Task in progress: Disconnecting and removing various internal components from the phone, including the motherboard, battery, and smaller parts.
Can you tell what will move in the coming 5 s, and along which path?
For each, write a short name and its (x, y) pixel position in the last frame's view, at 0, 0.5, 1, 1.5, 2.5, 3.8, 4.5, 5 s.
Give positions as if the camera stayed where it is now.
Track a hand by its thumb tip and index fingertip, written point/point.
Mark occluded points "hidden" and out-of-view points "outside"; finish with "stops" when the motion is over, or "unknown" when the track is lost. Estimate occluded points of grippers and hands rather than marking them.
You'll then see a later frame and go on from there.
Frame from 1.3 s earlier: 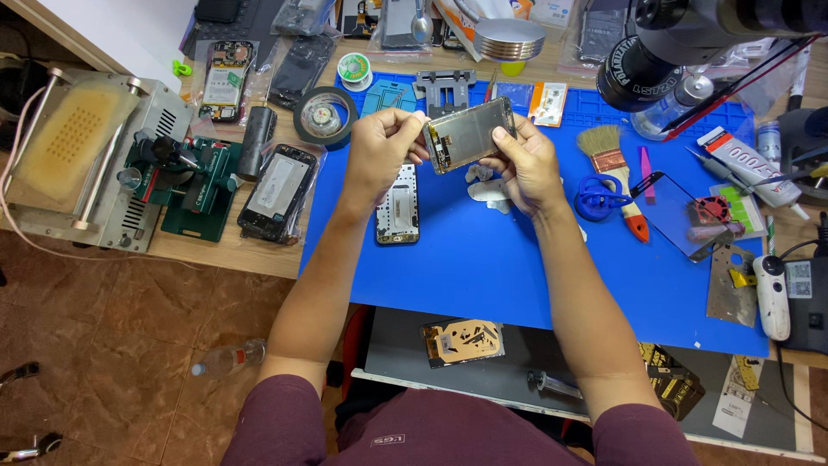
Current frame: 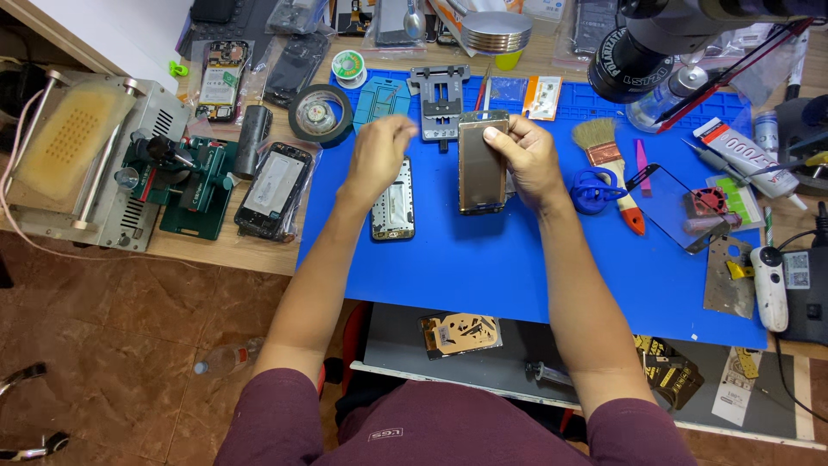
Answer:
phone display panel with metallic back: (483, 163) (475, 172) (475, 181) (475, 185) (480, 199) (465, 173) (498, 179) (485, 194)
left hand: (415, 122)/(415, 133) (446, 126)/(447, 132) (441, 140)/(447, 146) (424, 117)/(427, 142) (428, 125)/(413, 163) (472, 165)/(472, 143) (497, 180)/(502, 157) (486, 176)/(494, 158)
right hand: (488, 131)/(489, 130) (471, 142)/(476, 147) (467, 150)/(469, 150) (467, 155)/(469, 155) (469, 166)/(467, 170) (481, 153)/(479, 153) (510, 175)/(505, 171) (505, 179)/(497, 178)

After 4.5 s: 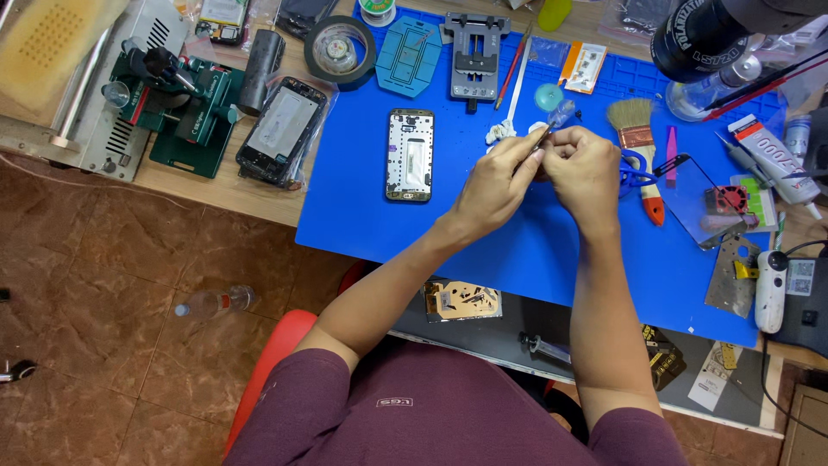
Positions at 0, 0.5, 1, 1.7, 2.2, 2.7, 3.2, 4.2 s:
phone display panel with metallic back: (536, 149) (521, 164) (521, 167) (510, 151) (506, 148) (482, 141) (471, 115) (502, 146)
left hand: (538, 150)/(546, 125) (528, 144)/(537, 126) (531, 153)/(538, 133) (520, 138)/(526, 115) (516, 141)/(521, 113) (478, 111)/(496, 96) (439, 80)/(489, 67) (480, 112)/(486, 94)
right hand: (548, 147)/(542, 141) (546, 150)/(537, 147) (541, 154)/(540, 155) (534, 134)/(532, 136) (530, 130)/(534, 130) (562, 131)/(553, 154) (494, 235)/(513, 257) (513, 161)/(511, 149)

